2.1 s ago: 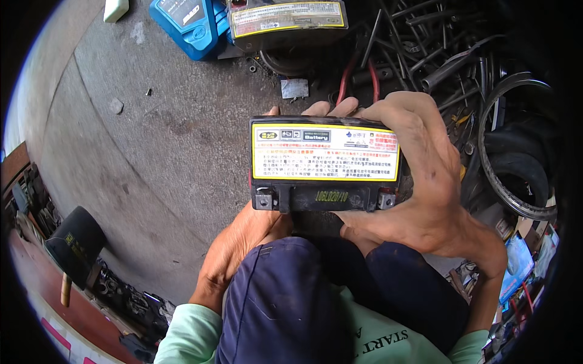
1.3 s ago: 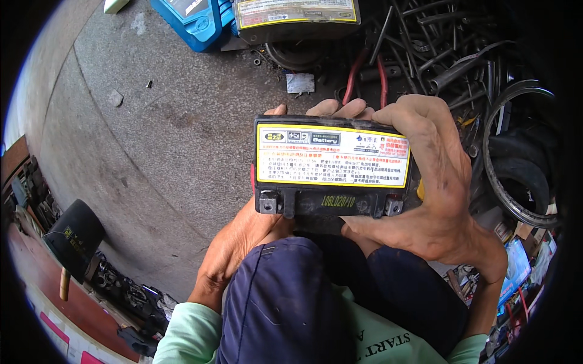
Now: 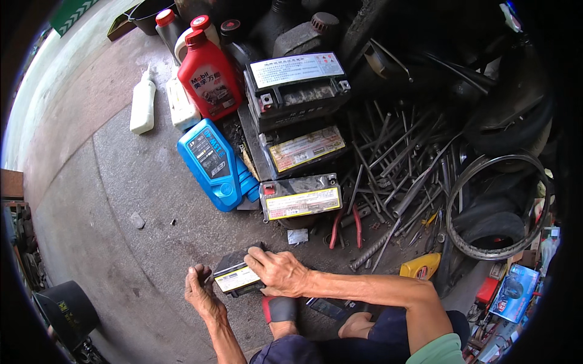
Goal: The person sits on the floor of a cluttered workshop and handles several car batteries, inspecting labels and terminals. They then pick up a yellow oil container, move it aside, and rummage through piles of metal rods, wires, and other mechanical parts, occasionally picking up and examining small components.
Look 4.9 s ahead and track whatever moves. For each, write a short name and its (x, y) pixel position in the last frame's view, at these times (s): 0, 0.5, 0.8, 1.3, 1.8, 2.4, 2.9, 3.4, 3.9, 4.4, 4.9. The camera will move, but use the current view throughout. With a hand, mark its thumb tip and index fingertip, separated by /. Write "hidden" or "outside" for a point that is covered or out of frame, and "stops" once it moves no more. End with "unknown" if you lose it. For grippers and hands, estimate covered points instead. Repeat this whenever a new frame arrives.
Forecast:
black battery with white-blue label: (297, 88) (297, 88) (297, 88) (288, 88) (308, 118) (318, 132) (342, 111) (363, 113) (321, 153) (322, 146) (317, 148)
dusty yellow-label battery with red terminal: (302, 198) (302, 198) (302, 198) (302, 198) (302, 198) (302, 198) (302, 198) (302, 198) (299, 205) (304, 204) (304, 210)
left hand: (189, 269)/(199, 268) (256, 260)/(251, 253) (258, 250)/(251, 242) (287, 229)/(267, 209) (290, 230)/(270, 209) (289, 231)/(269, 210) (291, 232)/(268, 211) (287, 234)/(266, 213) (283, 228)/(260, 205) (287, 228)/(265, 205) (275, 167)/(242, 115)
right hand: (265, 282)/(248, 257) (323, 155)/(332, 135) (326, 152)/(333, 120) (309, 121)/(273, 60) (318, 138)/(295, 96) (316, 146)/(307, 136) (338, 145)/(353, 79) (361, 147)/(377, 91) (330, 185)/(298, 113) (359, 179)/(344, 96) (380, 86)/(340, 93)

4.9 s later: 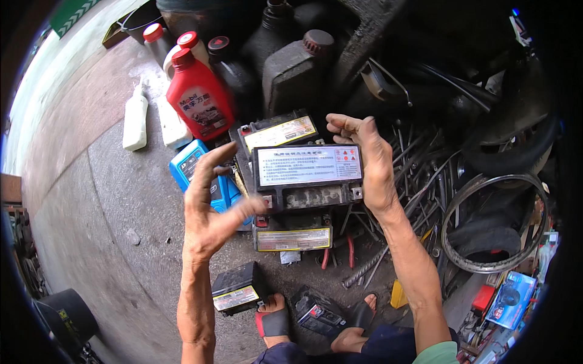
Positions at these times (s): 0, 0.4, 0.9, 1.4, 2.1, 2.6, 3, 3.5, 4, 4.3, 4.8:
black battery with white-blue label: (308, 177) (304, 179) (307, 183) (304, 198) (171, 282) (186, 281) (195, 279) (187, 279) stops
plastic-wrapped battery with stained yellow label: (296, 170) (296, 170) (296, 170) (296, 170) (296, 170) (296, 170) (296, 170) (301, 171) (291, 185) (288, 187) (282, 187)
left hand: (264, 202)/(230, 147) (292, 222)/(253, 140) (289, 220)/(257, 153) (290, 235)/(244, 172) (186, 304)/(144, 285) (197, 301)/(162, 280) (197, 301)/(166, 279) (177, 300)/(156, 278) (275, 191)/(255, 180) (269, 189)/(252, 185) (270, 184)/(257, 185)
right hand: (375, 119)/(333, 120) (364, 163)/(358, 138) (374, 128)/(345, 129) (376, 146)/(338, 150) (153, 250)/(163, 241) (183, 255)/(186, 244) (274, 187)/(275, 170) (325, 144)/(325, 150) (321, 192)/(323, 182) (325, 206)/(322, 147) (294, 205)/(285, 164)

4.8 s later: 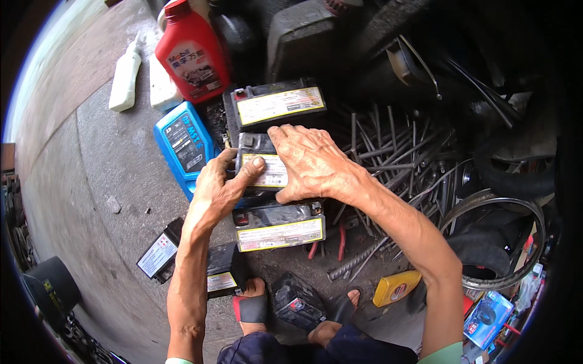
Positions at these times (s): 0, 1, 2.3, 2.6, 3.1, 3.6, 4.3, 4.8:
plastic-wrapped battery with stained yellow label: (276, 164) (341, 227) (289, 234) (267, 247) (268, 239) (267, 237) (263, 242) (261, 230)
left hand: (262, 161)/(248, 159) (341, 296)/(323, 244) (274, 293)/(237, 242) (200, 269)/(212, 241) (182, 241)/(208, 228) (185, 239)/(205, 230) (219, 263)/(225, 226) (214, 251)/(225, 221)
right hand: (287, 187)/(283, 139) (360, 249)/(357, 213) (297, 203)/(298, 176) (306, 249)/(316, 221) (308, 300)/(299, 294) (287, 301)/(256, 294) (300, 284)/(267, 284) (325, 279)/(306, 270)

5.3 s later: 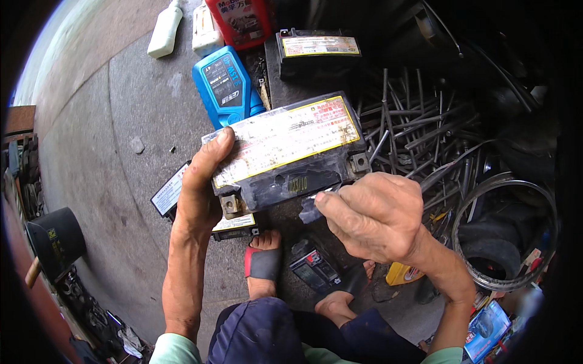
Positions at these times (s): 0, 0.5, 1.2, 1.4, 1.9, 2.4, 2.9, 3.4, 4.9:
plastic-wrapped battery with stained yellow label: (287, 155) (295, 162) (289, 160) (287, 159) (291, 161) (291, 161) (290, 162) (287, 152) (289, 168)
left hand: (222, 129)/(259, 131) (244, 150)/(263, 145) (232, 140)/(268, 142) (232, 139)/(268, 140) (240, 142)/(269, 141) (239, 143)/(269, 140) (238, 142)/(270, 141) (223, 132)/(266, 132) (272, 151)/(258, 136)
right hand: (334, 203)/(322, 197) (289, 222)/(298, 195) (289, 225)/(294, 215) (288, 224)/(292, 213) (296, 219)/(311, 194) (313, 208)/(327, 179) (324, 215)/(315, 201) (317, 215)/(309, 197) (326, 193)/(291, 112)

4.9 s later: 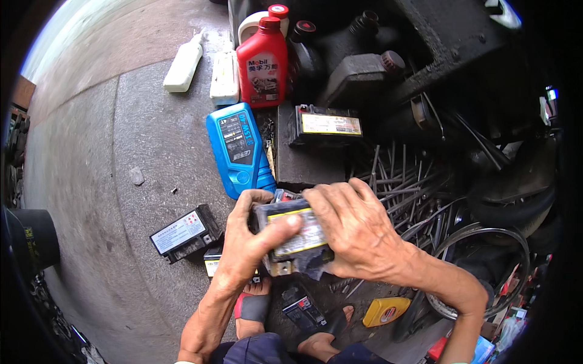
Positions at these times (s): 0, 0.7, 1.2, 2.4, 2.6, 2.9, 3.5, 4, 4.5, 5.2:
black battery with clean yellow-bordered label: (214, 264) (214, 264) (214, 264) (214, 264) (249, 265) (247, 262) (294, 237) (372, 108) (391, 112) hidden
black battery with white-blue label: (185, 234) (185, 234) (185, 234) (185, 234) (185, 234) (185, 234) (185, 234) (185, 234) (185, 234) (194, 224)
plastic-wrapped battery with stained yellow label: (305, 232) (332, 161) (318, 163) (325, 160) stops
left hand: (300, 221)/(275, 200) (313, 149)/(299, 147) (309, 181)/(290, 166) (285, 254)/(267, 201) (241, 286)/(235, 236) (225, 276)/(231, 246) (256, 257)/(256, 196) (333, 109)/(347, 71) (344, 109)/(379, 53) (188, 248)/(166, 202)
right hand: (328, 251)/(314, 190) (346, 192)/(339, 131) (333, 188)/(326, 138) (364, 241)/(370, 212) (374, 292)/(379, 282) (344, 326)/(348, 318) (333, 322)/(334, 316) (327, 324)/(327, 317) (331, 314)/(333, 308) (337, 313)/(342, 304)

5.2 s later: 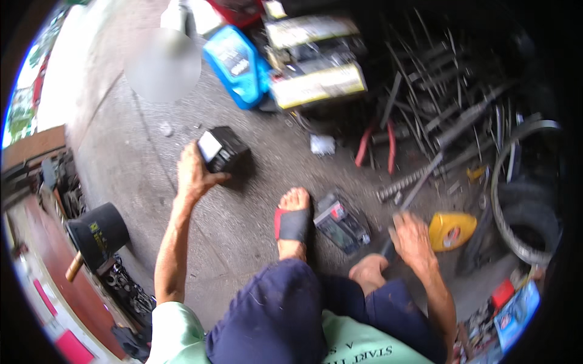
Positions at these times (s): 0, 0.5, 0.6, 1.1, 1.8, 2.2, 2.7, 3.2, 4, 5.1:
black battery with white-blue label: (223, 153) (215, 153) (215, 156) (232, 184) (306, 7) (295, 30) stops
small black battery with dark top: (343, 222) (338, 220) (338, 220) (346, 223) (342, 223) (344, 225) (355, 220) (359, 220) (381, 215) (320, 71)
left hand: (223, 177)/(192, 141) (216, 176)/(193, 146) (220, 178)/(194, 150) (236, 205)/(211, 170) (288, 36)/outside (285, 42)/outside (323, 219)/(328, 211) (341, 208)/(352, 216) (363, 233)/(360, 210) (273, 58)/(368, 59)
right hand: (390, 231)/(395, 219) (333, 249)/(351, 204) (335, 249)/(352, 206) (343, 248)/(350, 210) (339, 234)/(341, 206) (343, 235)/(344, 209) (388, 226)/(404, 203) (361, 214)/(375, 208) (385, 246)/(407, 210) (332, 58)/(297, 21)

